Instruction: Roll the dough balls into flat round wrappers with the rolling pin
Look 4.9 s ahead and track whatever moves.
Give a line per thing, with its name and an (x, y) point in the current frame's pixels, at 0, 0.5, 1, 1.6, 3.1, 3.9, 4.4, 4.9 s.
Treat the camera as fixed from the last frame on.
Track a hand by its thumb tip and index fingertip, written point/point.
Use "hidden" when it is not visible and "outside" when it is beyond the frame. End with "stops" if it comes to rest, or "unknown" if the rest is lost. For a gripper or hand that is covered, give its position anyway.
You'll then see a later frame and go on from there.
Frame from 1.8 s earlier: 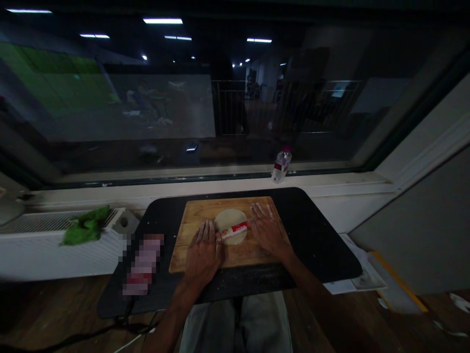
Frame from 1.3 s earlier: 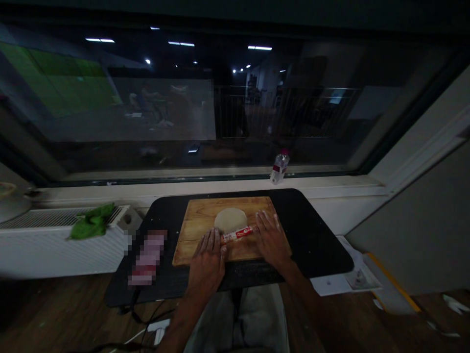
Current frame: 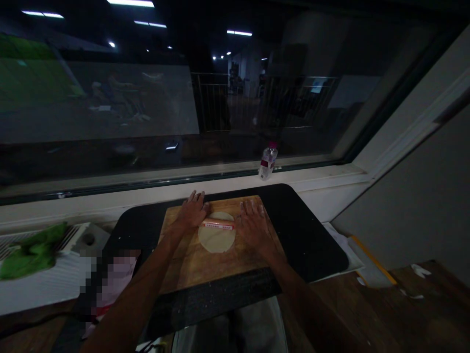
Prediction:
wooden rolling pin with red and white label: (219, 225) (219, 229) (220, 237) (222, 234) (219, 239) (218, 233) stops
left hand: (206, 202)/(204, 193) (207, 208)/(206, 200) (209, 208)/(210, 200) (223, 218)/(226, 214) (193, 227)/(197, 220) (202, 216)/(202, 212) (199, 211)/(200, 209) (199, 217)/(198, 213)
right hand: (238, 216)/(240, 203) (236, 228)/(243, 215) (229, 250)/(239, 230) (235, 234)/(234, 221) (235, 222)/(231, 219) (231, 211)/(229, 207) (231, 206)/(233, 195) (235, 215)/(235, 200)

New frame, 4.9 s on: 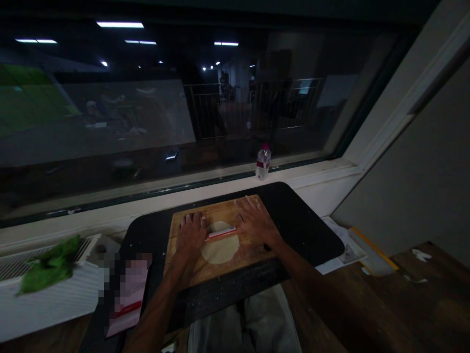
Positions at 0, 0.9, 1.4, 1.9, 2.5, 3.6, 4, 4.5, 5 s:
wooden rolling pin with red and white label: (221, 234) (224, 243) (224, 230) (216, 229) (218, 232) (220, 244) (222, 243) stops
left hand: (203, 220)/(202, 216) (207, 218)/(206, 210) (210, 220)/(211, 213) (197, 215)/(198, 208) (198, 223)/(196, 214) (220, 256)/(205, 232) (225, 252)/(211, 230) (230, 247)/(217, 229) (216, 242)/(218, 229)
right hand: (237, 215)/(235, 202) (240, 249)/(246, 230) (237, 213)/(236, 201) (234, 210)/(228, 200) (235, 216)/(232, 204) (239, 236)/(237, 223) (239, 236)/(236, 223) (240, 238)/(237, 225) (242, 249)/(239, 232)

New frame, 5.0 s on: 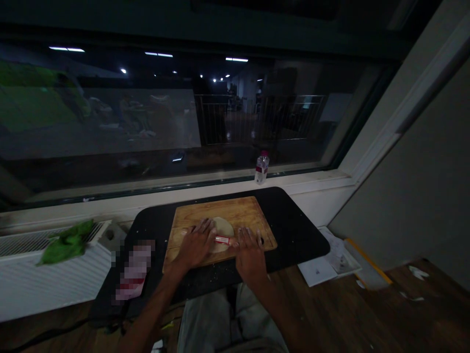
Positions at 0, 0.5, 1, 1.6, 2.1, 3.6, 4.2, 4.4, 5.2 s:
wooden rolling pin with red and white label: (220, 239) (217, 243) (218, 234) (217, 228) (217, 238) (217, 227) (217, 241) (218, 245) (217, 247)
left hand: (213, 236)/(216, 225) (204, 223)/(206, 215) (202, 227)/(205, 219) (200, 224)/(197, 215) (200, 239)/(201, 228) (202, 212)/(201, 207) (201, 235)/(201, 224) (202, 246)/(201, 233) (203, 253)/(200, 236)
right hand: (237, 243)/(235, 229) (227, 265)/(232, 242) (236, 225)/(236, 216) (232, 212)/(231, 204) (238, 227)/(235, 218) (233, 211)/(232, 203) (238, 231)/(233, 224) (241, 241)/(235, 229) (240, 248)/(236, 231)

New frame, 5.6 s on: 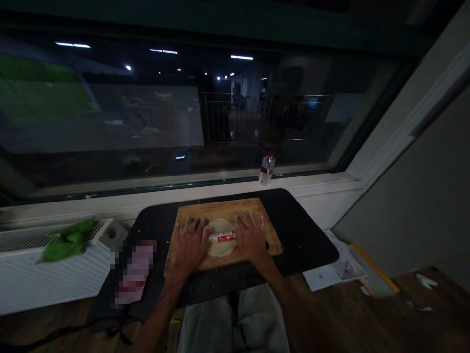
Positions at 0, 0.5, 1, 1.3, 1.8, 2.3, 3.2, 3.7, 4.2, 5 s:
wooden rolling pin with red and white label: (221, 237) (220, 230) (222, 244) (222, 247) (222, 255) (220, 242) (218, 226) (220, 231) (222, 236) (223, 226)
left hand: (207, 232)/(208, 220) (208, 220)/(209, 212) (208, 242)/(207, 234) (207, 250)/(208, 239) (206, 263)/(208, 245) (208, 237)/(207, 226) (213, 214)/(211, 210) (225, 251)/(224, 222) (226, 248)/(225, 225) (212, 218)/(216, 209)
right hand: (237, 226)/(235, 216) (234, 216)/(233, 207) (238, 237)/(236, 231) (241, 246)/(237, 235) (242, 256)/(239, 239) (236, 234)/(231, 224) (226, 204)/(227, 198) (231, 216)/(230, 209) (234, 237)/(232, 224) (236, 219)/(235, 212)

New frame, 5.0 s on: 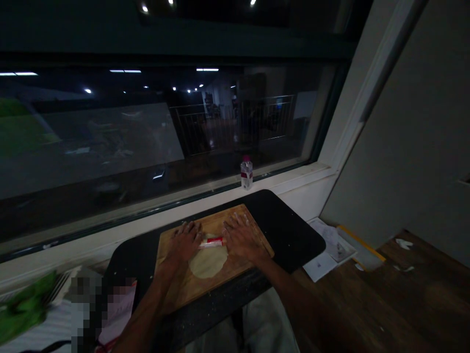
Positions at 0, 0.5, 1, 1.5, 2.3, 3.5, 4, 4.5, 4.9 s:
wooden rolling pin with red and white label: (211, 242) (211, 252) (209, 258) (211, 251) (211, 246) (213, 243) stops
left hand: (199, 235)/(203, 225) (198, 236)/(199, 225) (200, 235)/(203, 225) (196, 237)/(200, 230) (199, 237)/(198, 229) (224, 249)/(216, 234) (226, 250)/(218, 235) (227, 250)/(217, 230) (226, 251)/(218, 230)
right hand: (223, 231)/(222, 224) (223, 254)/(223, 236) (217, 281)/(221, 254) (227, 246)/(227, 234) (228, 233)/(226, 220) (230, 254)/(230, 255) (235, 250)/(233, 250) (230, 252)/(231, 251) (233, 251)/(232, 255)

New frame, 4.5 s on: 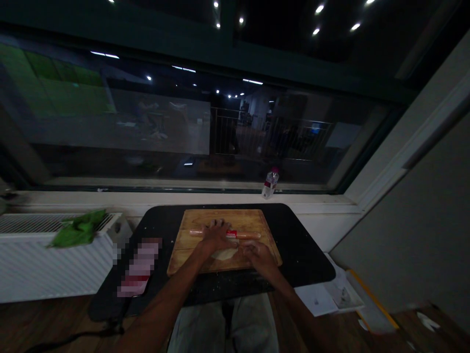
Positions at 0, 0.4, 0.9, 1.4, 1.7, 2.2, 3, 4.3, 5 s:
left hand: (237, 246)/(231, 226) (236, 246)/(231, 226) (235, 245)/(231, 226) (234, 247)/(230, 226) (234, 247)/(230, 227) (236, 246)/(230, 226) (222, 254)/(229, 229) (234, 255)/(233, 230) (233, 254)/(232, 229)
right hand: (241, 247)/(240, 247) (242, 249)/(240, 252) (236, 246)/(241, 257) (233, 246)/(235, 251) (234, 250)/(237, 255) (234, 250)/(238, 255) (231, 256)/(237, 259) unknown

